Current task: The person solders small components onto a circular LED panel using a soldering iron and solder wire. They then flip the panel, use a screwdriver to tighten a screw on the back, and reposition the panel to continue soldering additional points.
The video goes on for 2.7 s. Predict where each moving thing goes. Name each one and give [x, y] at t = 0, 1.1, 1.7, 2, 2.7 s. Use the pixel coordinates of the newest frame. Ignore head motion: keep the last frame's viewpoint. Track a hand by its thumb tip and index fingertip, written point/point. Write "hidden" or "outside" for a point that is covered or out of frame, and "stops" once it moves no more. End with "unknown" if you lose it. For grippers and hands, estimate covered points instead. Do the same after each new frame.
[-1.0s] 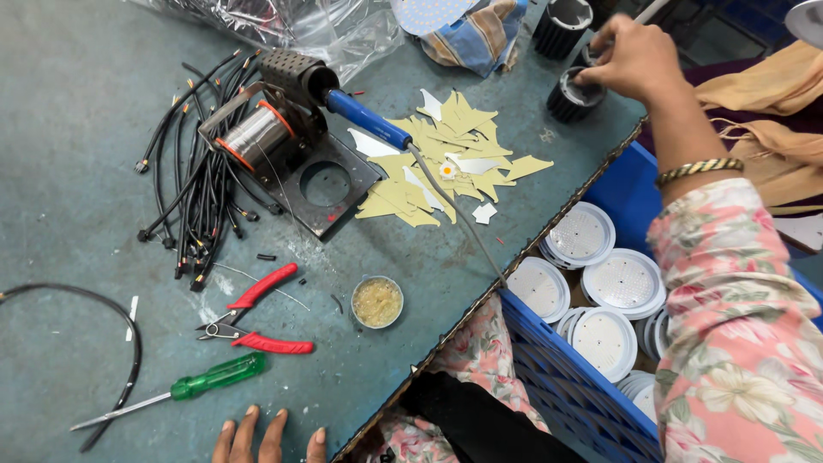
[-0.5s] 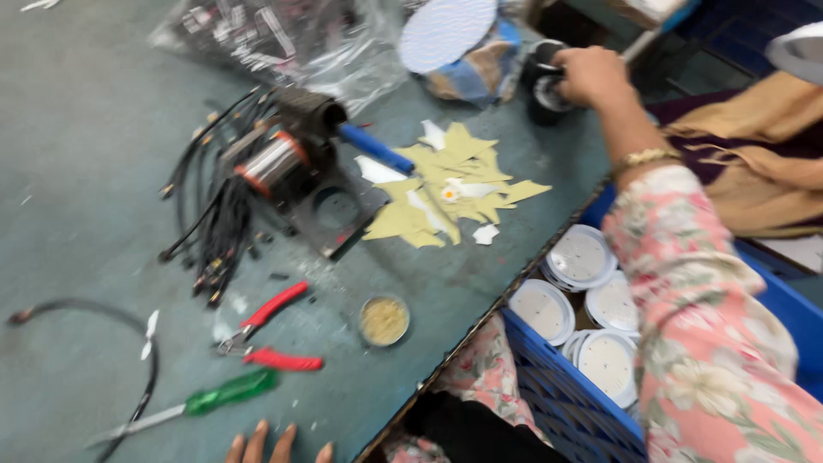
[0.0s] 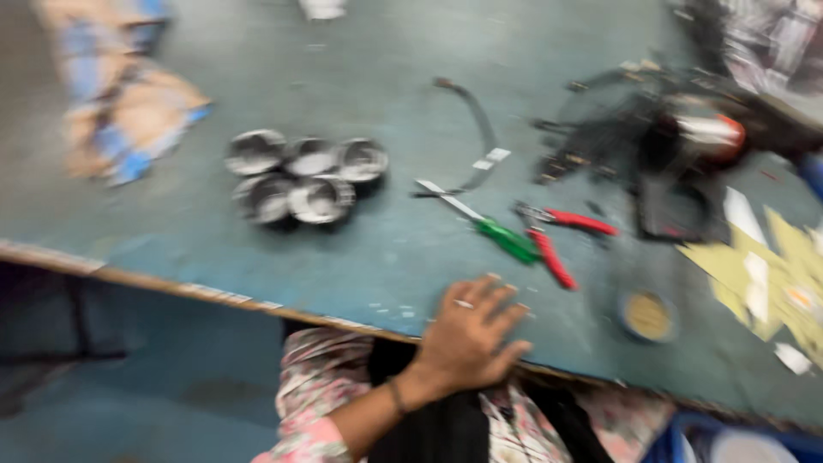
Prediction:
left hand: [524, 347]/[521, 307] [442, 395]/[445, 390] [450, 382]/[457, 366] [327, 225]/[333, 225] [319, 243]/[316, 243]
right hand: [698, 120]/[697, 77] [392, 200]/[370, 174] [336, 299]/[288, 274] [336, 291]/[294, 268] [331, 292]/[286, 272]

